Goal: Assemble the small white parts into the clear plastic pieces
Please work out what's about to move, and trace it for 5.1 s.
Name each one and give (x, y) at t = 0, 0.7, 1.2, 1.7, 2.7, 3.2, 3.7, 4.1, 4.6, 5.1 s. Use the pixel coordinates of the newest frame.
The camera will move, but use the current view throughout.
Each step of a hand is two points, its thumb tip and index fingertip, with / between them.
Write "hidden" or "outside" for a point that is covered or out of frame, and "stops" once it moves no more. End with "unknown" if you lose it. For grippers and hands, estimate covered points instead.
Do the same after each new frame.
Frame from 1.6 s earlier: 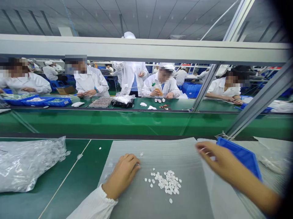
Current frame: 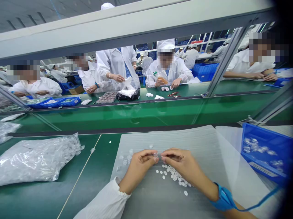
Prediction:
clear plastic piece: (157, 156) (157, 158) (158, 160) (159, 162) (157, 163) (191, 139) hidden hidden hidden hidden
small white oval part: (162, 157) (159, 158) (160, 160) (160, 162) (158, 164) (191, 139) hidden hidden hidden hidden
clear plastic piece: hidden hidden hidden hidden hidden hidden (145, 164) (153, 160) (152, 157) (154, 157)
left hand: (159, 158)/(158, 153) (161, 161)/(159, 156) (162, 165)/(161, 160) (161, 165)/(162, 160) (160, 168)/(156, 160) (149, 172)/(150, 161) (145, 169)/(150, 164) (156, 157)/(160, 160) (154, 158)/(155, 154) (155, 159)/(157, 154)
right hand: (162, 158)/(160, 157) (160, 161)/(159, 160) (160, 165)/(162, 162) (161, 163)/(161, 164) (159, 171)/(156, 161) (195, 147)/(193, 139) (193, 154)/(190, 152) (165, 166)/(164, 171) (163, 156)/(161, 158) (164, 158)/(161, 157)

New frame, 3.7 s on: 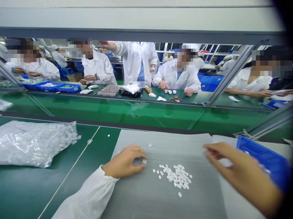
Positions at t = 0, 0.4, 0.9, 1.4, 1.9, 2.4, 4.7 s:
clear plastic piece: (144, 162) (153, 159) (153, 155) (154, 156) (156, 158) (156, 161) hidden
small white oval part: hidden hidden (163, 156) (163, 157) (161, 160) (159, 162) hidden
left hand: (144, 167)/(149, 163) (156, 156)/(160, 160) (155, 157)/(155, 153) (156, 158)/(157, 153) (158, 162)/(156, 156) (160, 165)/(156, 160) (140, 162)/(145, 158)
right hand: (194, 158)/(190, 155) (163, 166)/(161, 171) (164, 157)/(161, 158) (165, 158)/(161, 157) (163, 160)/(160, 161) (159, 162)/(159, 163) (227, 154)/(225, 150)

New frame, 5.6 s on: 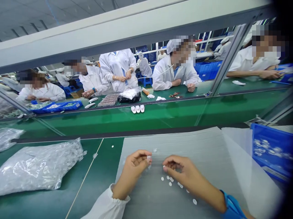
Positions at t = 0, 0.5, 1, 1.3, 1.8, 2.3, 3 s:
clear plastic piece: (149, 159) (151, 158) (155, 161) (158, 163) (159, 164) (159, 163) (161, 168)
left hand: (151, 158)/(151, 155) (156, 161)/(153, 156) (158, 164)/(155, 160) (161, 168)/(157, 163) (160, 166)/(161, 163) (161, 167)/(157, 162) (164, 173)/(161, 167)
right hand: (163, 167)/(163, 168) (165, 163)/(164, 163) (164, 164)/(162, 164) (163, 166)/(162, 165) (163, 167)/(162, 167) (163, 166)/(162, 165) (162, 174)/(165, 170)

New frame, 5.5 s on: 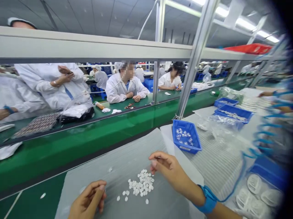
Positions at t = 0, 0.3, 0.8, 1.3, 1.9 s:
right hand: (153, 161)/(151, 161) (145, 166)/(147, 170) (125, 174)/(126, 171) (130, 167)/(130, 167) (130, 182)/(128, 185)

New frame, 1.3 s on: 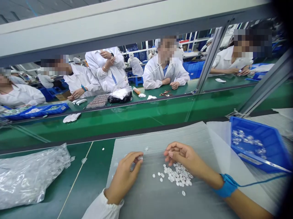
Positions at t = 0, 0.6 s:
right hand: (169, 153)/(168, 153) (166, 166)/(164, 167)

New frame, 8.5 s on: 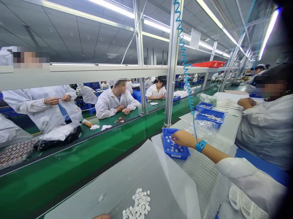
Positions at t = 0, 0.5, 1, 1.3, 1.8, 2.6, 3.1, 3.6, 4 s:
clear plastic piece with white insert: hidden (168, 139) (127, 178) (128, 179) (128, 180) (117, 202) (117, 212) outside outside
right hand: (174, 139)/(172, 140) (169, 140)/(168, 140) (126, 181)/(132, 186) (129, 181)/(130, 179) (130, 179)/(127, 179) (112, 210)/(107, 212) (118, 211)/(108, 210) (108, 217)/outside outside

